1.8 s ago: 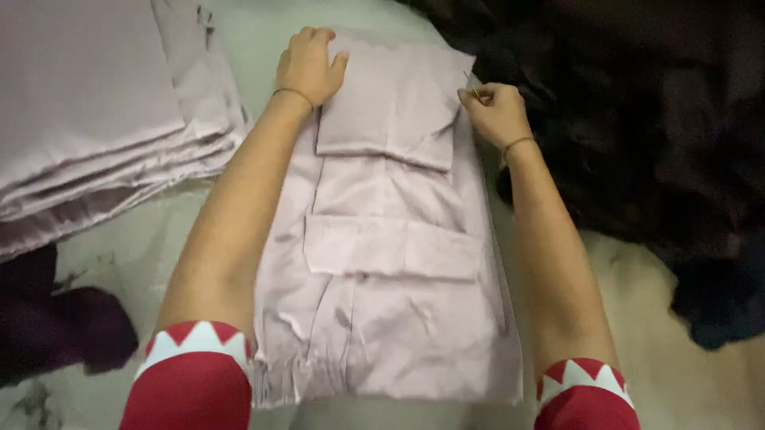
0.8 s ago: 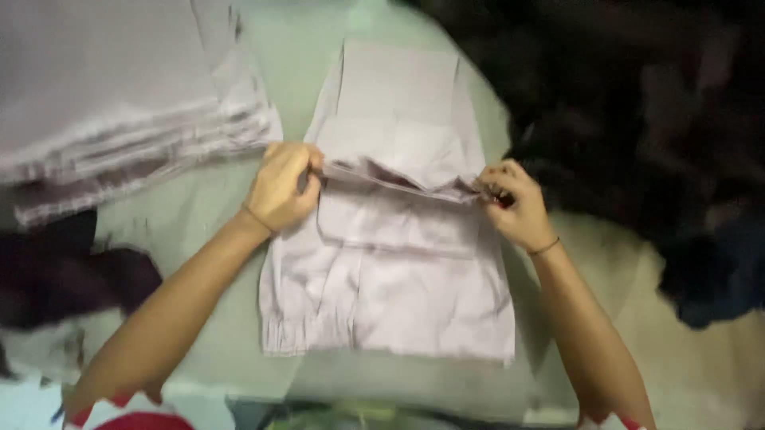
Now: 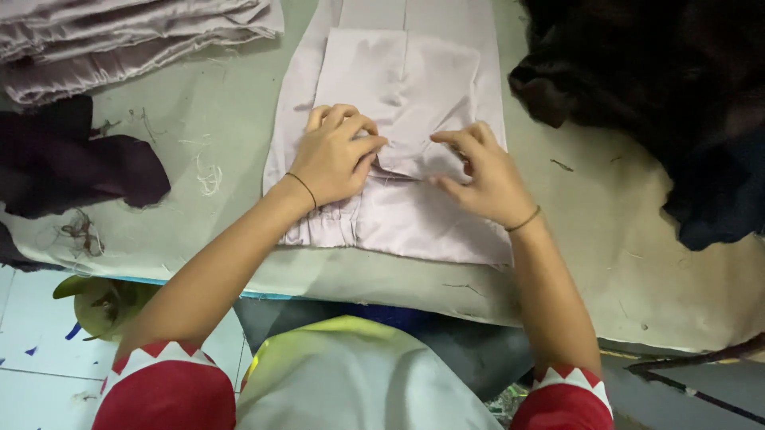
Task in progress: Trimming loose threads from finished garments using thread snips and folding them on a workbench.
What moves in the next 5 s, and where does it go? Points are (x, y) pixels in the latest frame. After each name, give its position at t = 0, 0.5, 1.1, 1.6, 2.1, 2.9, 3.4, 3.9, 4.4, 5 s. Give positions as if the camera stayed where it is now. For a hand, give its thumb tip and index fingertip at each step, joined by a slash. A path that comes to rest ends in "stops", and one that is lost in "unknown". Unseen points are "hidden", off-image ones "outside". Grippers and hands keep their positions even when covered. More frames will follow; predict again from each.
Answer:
metal thread snips: (464, 158) (438, 135) (450, 121) (413, 149) (415, 144) (441, 130) (462, 146) (437, 162) (432, 161) (493, 136)
left hand: (369, 156)/(377, 149) (364, 136)/(376, 134) (392, 132)/(392, 128) (391, 126)/(393, 122) (388, 120)/(387, 119) (413, 169)/(408, 153) (407, 152)/(402, 153) (411, 150)/(412, 147) (391, 132)/(396, 132) (275, 151)/(259, 150)
right hand: (437, 182)/(433, 137) (438, 148)/(432, 130) (445, 126)/(440, 103) (406, 156)/(408, 138) (408, 154)/(411, 139) (443, 132)/(438, 125) (438, 155)/(439, 141) (432, 173)/(434, 158) (436, 171)/(435, 157) (470, 150)/(471, 129)

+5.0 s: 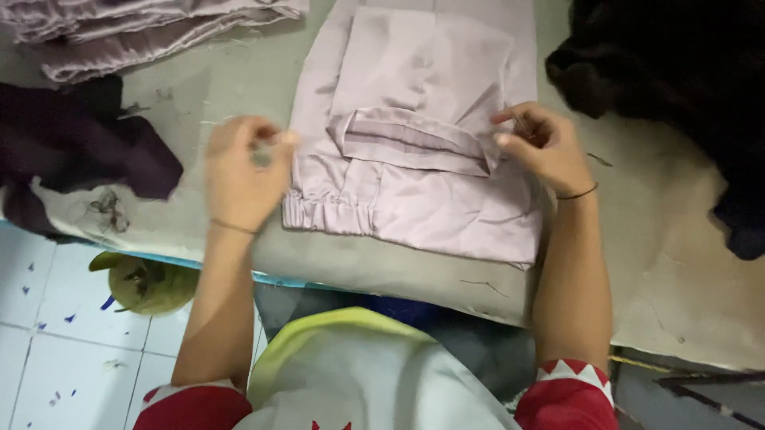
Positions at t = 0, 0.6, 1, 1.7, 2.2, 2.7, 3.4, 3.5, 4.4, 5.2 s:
pale pink satin trousers: (416, 119) (423, 120) (424, 123) (424, 109) (424, 114) (417, 132) (416, 134) (415, 136) (416, 135) (425, 100)
metal thread snips: (521, 127) (513, 146) (594, 85) (567, 29) (530, 130) (527, 193) (518, 175) (517, 174) (528, 174) (559, 43)
left hand: (291, 136)/(275, 134) (327, 131)/(325, 124) (354, 48)/(365, 38) outside (353, 106)/(346, 99) (357, 191)/(363, 157) (358, 147)/(359, 148) (362, 145)/(361, 145) (346, 156)/(346, 161) outside
right hand: (495, 140)/(498, 118) (504, 171)/(514, 158) (557, 88)/(557, 96) (552, 40)/(566, 8) (519, 139)/(518, 134) (501, 208)/(498, 181) (495, 186)/(492, 190) (494, 186)/(493, 188) (498, 186)/(502, 182) (532, 36)/(553, 59)

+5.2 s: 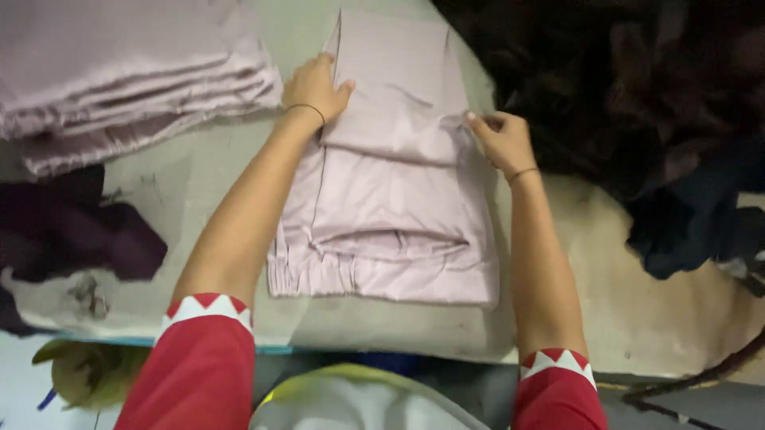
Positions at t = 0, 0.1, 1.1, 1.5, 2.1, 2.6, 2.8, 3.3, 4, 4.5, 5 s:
pale pink satin trousers: (388, 167) (391, 173) (387, 191) (382, 201) (384, 198) (386, 204) (385, 203) (381, 203) (382, 191) (387, 171) (386, 173)
metal thread snips: (490, 123) (480, 114) (484, 246) (474, 241) (418, 242) (410, 258) (410, 258) (451, 236) (495, 223) (496, 139) (461, 29)
left hand: (350, 85)/(332, 64) (353, 85)/(332, 67) (313, 244)/(314, 235) (374, 260)/(371, 249) (381, 260)/(381, 256) (386, 254)/(385, 250) (386, 253)/(388, 249) (266, 256)/(269, 264) (288, 165)/(284, 161) (336, 87)/(327, 96) (343, 31)/(345, 25)
right hand: (469, 118)/(488, 134) (462, 112)/(464, 117) (475, 255)/(467, 242) (455, 237)/(452, 221) (411, 252)/(412, 230) (407, 266)/(405, 249) (405, 265)/(403, 251) (431, 243)/(438, 223) (475, 222)/(490, 235) (485, 145)/(478, 161) (437, 47)/(448, 45)

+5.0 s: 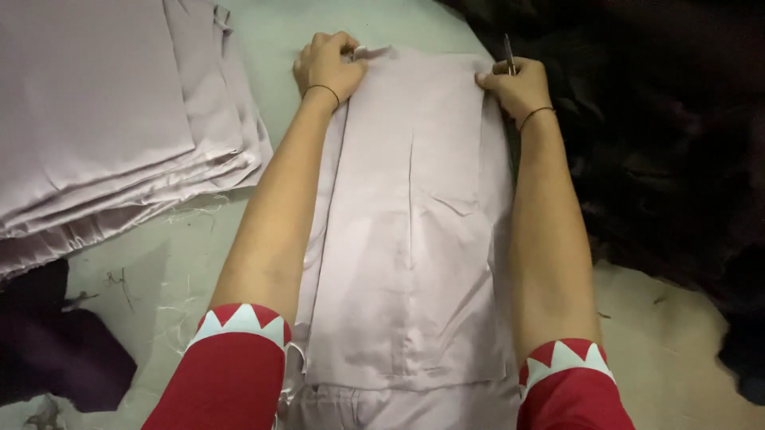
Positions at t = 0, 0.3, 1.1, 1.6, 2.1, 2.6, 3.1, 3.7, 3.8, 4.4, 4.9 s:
pale pink satin trousers: (406, 233) (406, 231) (402, 225) (404, 224) (411, 246) (400, 300) (400, 309) (398, 310) (399, 311) (269, 184) (42, 98)
metal thread snips: (509, 57) (516, 58) (503, 60) (505, 58) (531, 106) (507, 385) (522, 394) (497, 395) (495, 394) (361, 256) (222, 111)
left hand: (358, 63)/(361, 54) (407, 73)/(393, 53) (290, 28)/(275, 18) (353, 68)/(356, 59) (364, 100)/(364, 90) (318, 386)/(323, 385) (315, 402)/(321, 384) (324, 397)/(268, 346) (325, 396)/(272, 348) outside outside
right hand: (476, 79)/(491, 76) (483, 72)/(490, 68) (478, 73)/(492, 80) (481, 77)/(493, 81) (506, 116)/(521, 119) (501, 386)/(495, 367) (489, 398)/(494, 378) (457, 401)/(503, 414) (459, 401)/(504, 418) (448, 221)/(524, 282) (173, 109)/(232, 101)

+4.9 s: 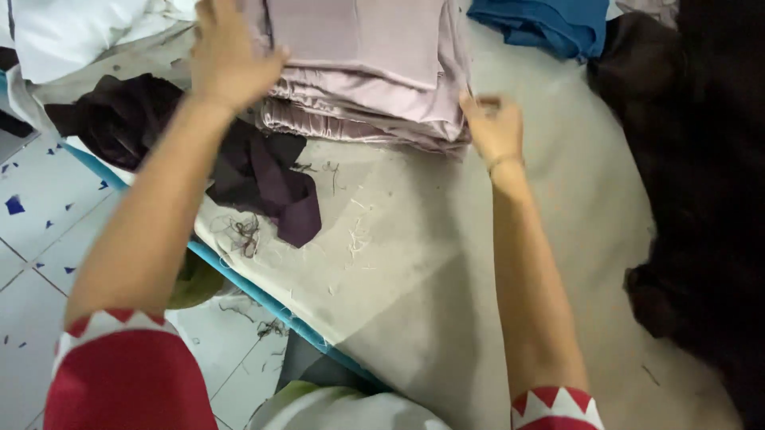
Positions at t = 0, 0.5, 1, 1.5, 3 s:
metal thread snips: (480, 104) (529, 186) (519, 194) (492, 196) (498, 197)
left hand: (281, 49)/(234, 11) (343, 252)/(316, 219) (336, 251)/(323, 229) (323, 197)/(310, 181) outside
right hand: (465, 89)/(481, 101) (521, 183)/(525, 196) (515, 197)/(513, 206) (492, 207)/(503, 198) (498, 187)/(503, 198)

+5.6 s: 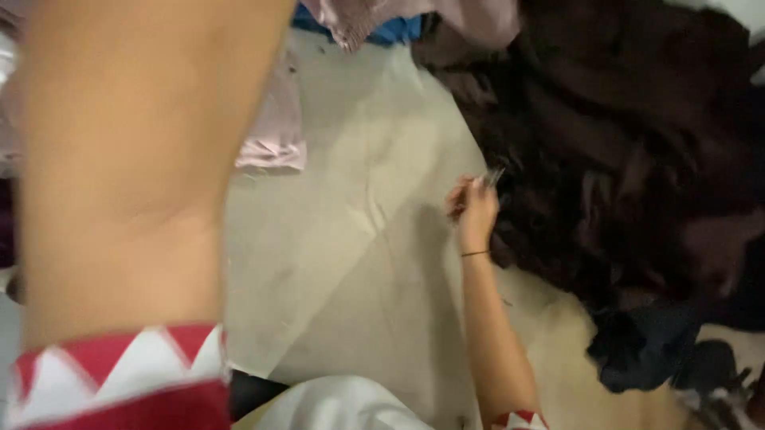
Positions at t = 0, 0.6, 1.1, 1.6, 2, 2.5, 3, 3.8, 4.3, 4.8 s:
metal thread snips: (491, 179) (529, 234) (511, 232) (457, 280) (514, 269) (495, 271) (485, 245) (476, 235) (457, 176) (500, 87)
pale pink satin trousers: (412, 17) (392, 137) (379, 215) (366, 219) (363, 239) (368, 222) (381, 206) (381, 206) (369, 210) (390, 185)
right hand: (475, 176)/(459, 184) (518, 238)/(500, 225) (501, 231)/(490, 231) (439, 279)/(439, 266) (490, 264)/(491, 266) (473, 264)/(478, 271) (473, 230)/(482, 216) (469, 224)/(462, 218) (453, 185)/(456, 181) (496, 102)/(502, 86)

